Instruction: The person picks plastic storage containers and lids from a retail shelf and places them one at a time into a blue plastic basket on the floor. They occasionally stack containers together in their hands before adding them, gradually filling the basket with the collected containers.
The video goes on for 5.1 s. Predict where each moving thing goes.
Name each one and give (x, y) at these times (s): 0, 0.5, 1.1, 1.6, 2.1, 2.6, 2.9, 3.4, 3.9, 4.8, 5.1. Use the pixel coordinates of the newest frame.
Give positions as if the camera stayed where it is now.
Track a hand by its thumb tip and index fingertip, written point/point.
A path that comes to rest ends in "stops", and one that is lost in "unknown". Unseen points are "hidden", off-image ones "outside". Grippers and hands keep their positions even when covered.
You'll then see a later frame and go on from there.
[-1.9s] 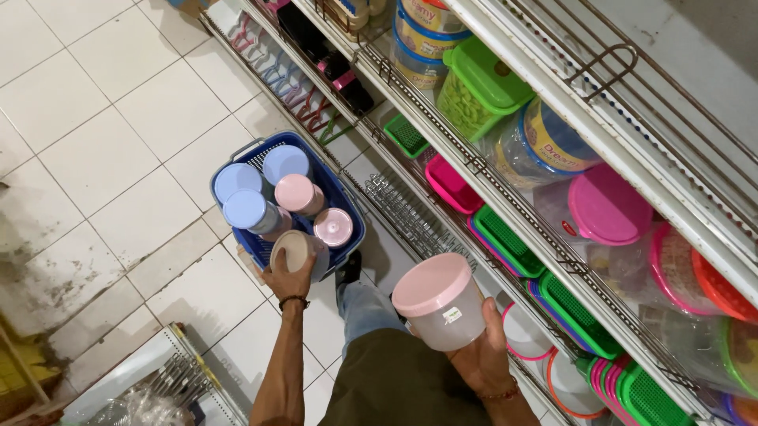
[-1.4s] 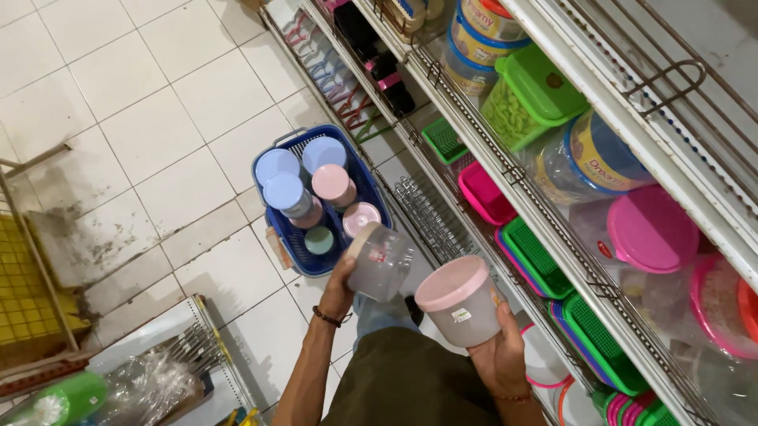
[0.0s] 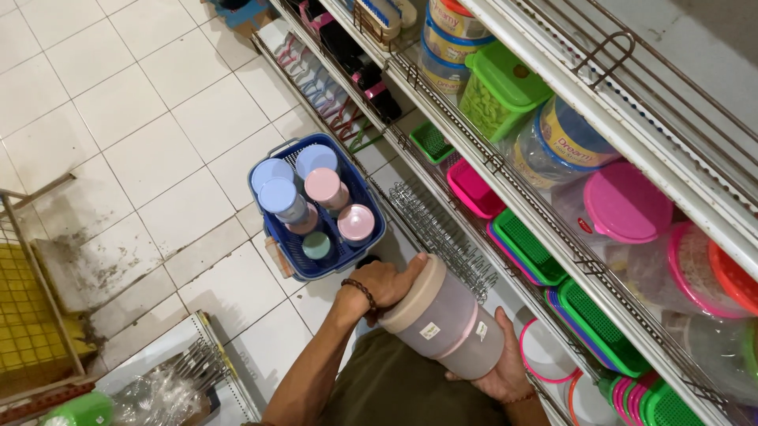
short clear container with pink lid: (473, 344) (474, 338) (461, 319) (458, 311) (453, 274) (430, 245) (419, 232) (359, 216) (280, 202) (291, 209) (304, 197)
round pink lid: (463, 333) (465, 327) (446, 315) (450, 308) (448, 267) (423, 240) (413, 229) (359, 216) (280, 202) (291, 209) (305, 197)
clear container with beige lid: (429, 308) (427, 307) (400, 321) (323, 256) (323, 241) (329, 250) (330, 249) (323, 263) stops
short clear container with blue lid: (316, 162) (316, 162) (316, 162) (316, 162) (316, 162) (316, 162) (316, 162) (316, 162) (316, 162) (345, 148) (374, 178)
left hand: (426, 252)/(391, 304) (418, 257)/(406, 284) (397, 327)/(389, 265) (344, 261)/(295, 240) (345, 241)/(301, 230) (350, 248)/(309, 239) (341, 252)/(310, 242) (338, 207)/(332, 192) (251, 203)/(252, 198) (269, 212)/(255, 206) (277, 196)/(269, 182)
right hand: (503, 309)/(456, 309) (500, 306)/(457, 306) (485, 305)/(464, 293) (496, 298)/(465, 287) (495, 262)/(461, 258) (467, 231)/(446, 231) (455, 217)/(432, 216) (396, 200)/(378, 204) (352, 175)/(356, 172) (384, 164)/(377, 161) (419, 184)/(405, 179)

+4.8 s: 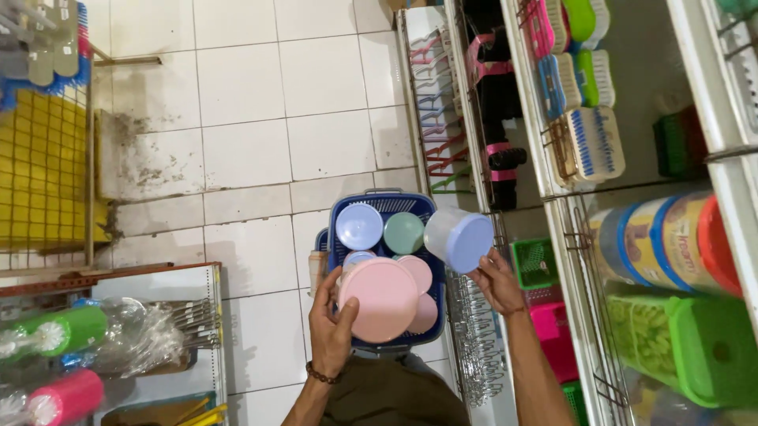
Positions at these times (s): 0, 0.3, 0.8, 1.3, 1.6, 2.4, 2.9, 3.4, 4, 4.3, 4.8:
short clear container with pink lid: (378, 301) (405, 318) (442, 375) outside outside outside outside (461, 382) (467, 358) (472, 342) (481, 343)
round pink lid: (378, 301) (406, 320) (442, 375) outside outside outside (477, 397) (469, 358) (474, 333) (468, 318) (480, 318)
short clear container with blue lid: (458, 239) (483, 317) (541, 419) outside outside outside outside outside outside outside outside
left hand: (356, 299)/(340, 270) (380, 311)/(373, 272) (414, 346)/(433, 332) outside/(470, 424) outside outside/(442, 410) outside/(462, 384) (451, 389)/(458, 349) (451, 360)/(460, 325) (461, 380)/(448, 295) (459, 374)/(456, 299)
right hand: (482, 258)/(475, 246) (517, 323)/(500, 295) (587, 416)/(541, 372) outside outside outside outside outside outside outside/(608, 423) outside/(552, 389)

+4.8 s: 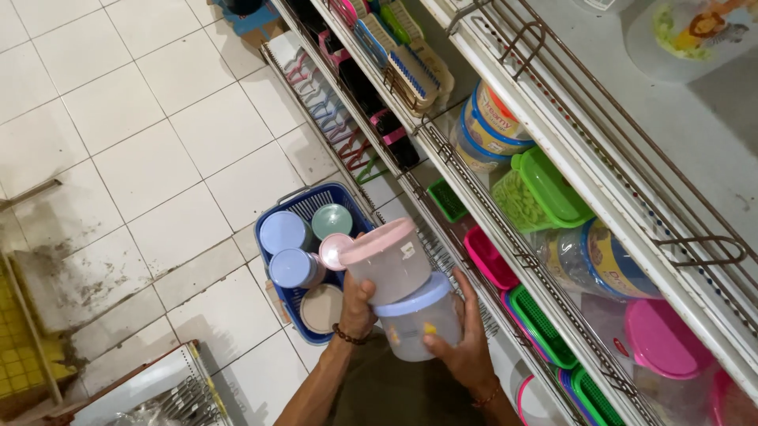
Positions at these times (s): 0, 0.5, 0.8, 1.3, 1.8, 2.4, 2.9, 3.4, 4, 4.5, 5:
short clear container with pink lid: (387, 260) (353, 262) (340, 266) (287, 274) (271, 300) (325, 273) (399, 321) (446, 365) outside outside outside
round pink lid: (378, 240) (347, 238) (334, 245) (283, 263) (264, 291) (334, 268) (425, 320) outside outside outside outside
short clear container with blue lid: (418, 317) (431, 272) (421, 249) (376, 201) (349, 213) (338, 216) stops
left hand: (367, 286)/(363, 239) (318, 270)/(342, 251) (316, 277)/(337, 255) (303, 303)/(275, 269) (283, 323)/(251, 302) (350, 320)/(310, 253) (388, 329)/(385, 278) (411, 314)/(447, 318) (466, 382)/(507, 348) outside/(463, 348) outside/(483, 378)
right hand: (427, 334)/(458, 272) (473, 267)/(431, 256) (452, 250)/(429, 233) (374, 218)/(396, 190) (357, 233)/(364, 202) (363, 268)/(350, 225) (416, 362)/(425, 281) outside/(500, 403) outside outside outside

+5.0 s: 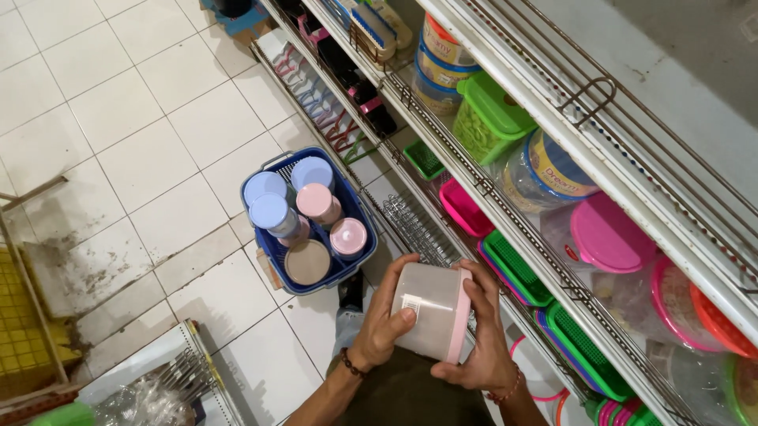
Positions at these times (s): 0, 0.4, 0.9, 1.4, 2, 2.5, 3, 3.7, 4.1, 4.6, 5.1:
short clear container with pink lid: (431, 311) (427, 284) (380, 236) (354, 169) (309, 157) (309, 162) (307, 152) stops
round pink lid: (459, 317) (452, 274) (403, 232) (371, 166) (310, 151) (307, 159) (307, 150) stops
tall clear container with blue lid: outside outside outside outside outside outside outside outside outside outside (527, 77)
left hand: (411, 314)/(415, 257) (414, 304)/(397, 237) (363, 245)/(363, 209) (286, 200)/(291, 181) (234, 241)/(229, 230) (270, 227)/(256, 213) (318, 208)/(306, 189) outside outside outside (378, 8)/outside
right hand: (429, 371)/(466, 279) (464, 295)/(453, 244) (407, 255)/(419, 211) (364, 183)/(390, 147) (309, 180)/(315, 136) (307, 187)/(311, 147) (363, 161)/(371, 128) outside outside outside (483, 118)/(589, 103)

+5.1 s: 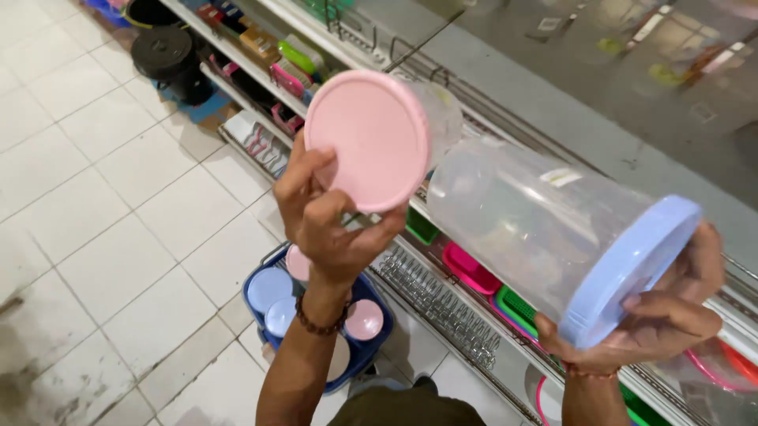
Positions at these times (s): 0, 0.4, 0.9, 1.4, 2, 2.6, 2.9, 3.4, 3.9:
tall clear container with pink lid: (381, 136) (312, 325) (316, 358) (315, 358) (316, 346) stops
tall clear container with blue lid: (557, 237) (401, 293) (356, 318) (353, 321) (352, 307) stops
left hand: (402, 191)/(349, 195) (324, 356)/(300, 358) (325, 384)/(312, 384) (325, 384)/(310, 381) (331, 381)/(312, 364) (296, 399)/(281, 388) (299, 388)/(289, 379) (296, 367)/(300, 366) (294, 365)/(303, 363)
right hand: (533, 301)/(640, 287) (404, 318)/(431, 292) (353, 346)/(371, 321) (353, 356)/(362, 310) (372, 368)/(385, 321) (381, 400)/(378, 390) (354, 405)/(353, 397) (333, 419)/(336, 411) outside/(356, 421)

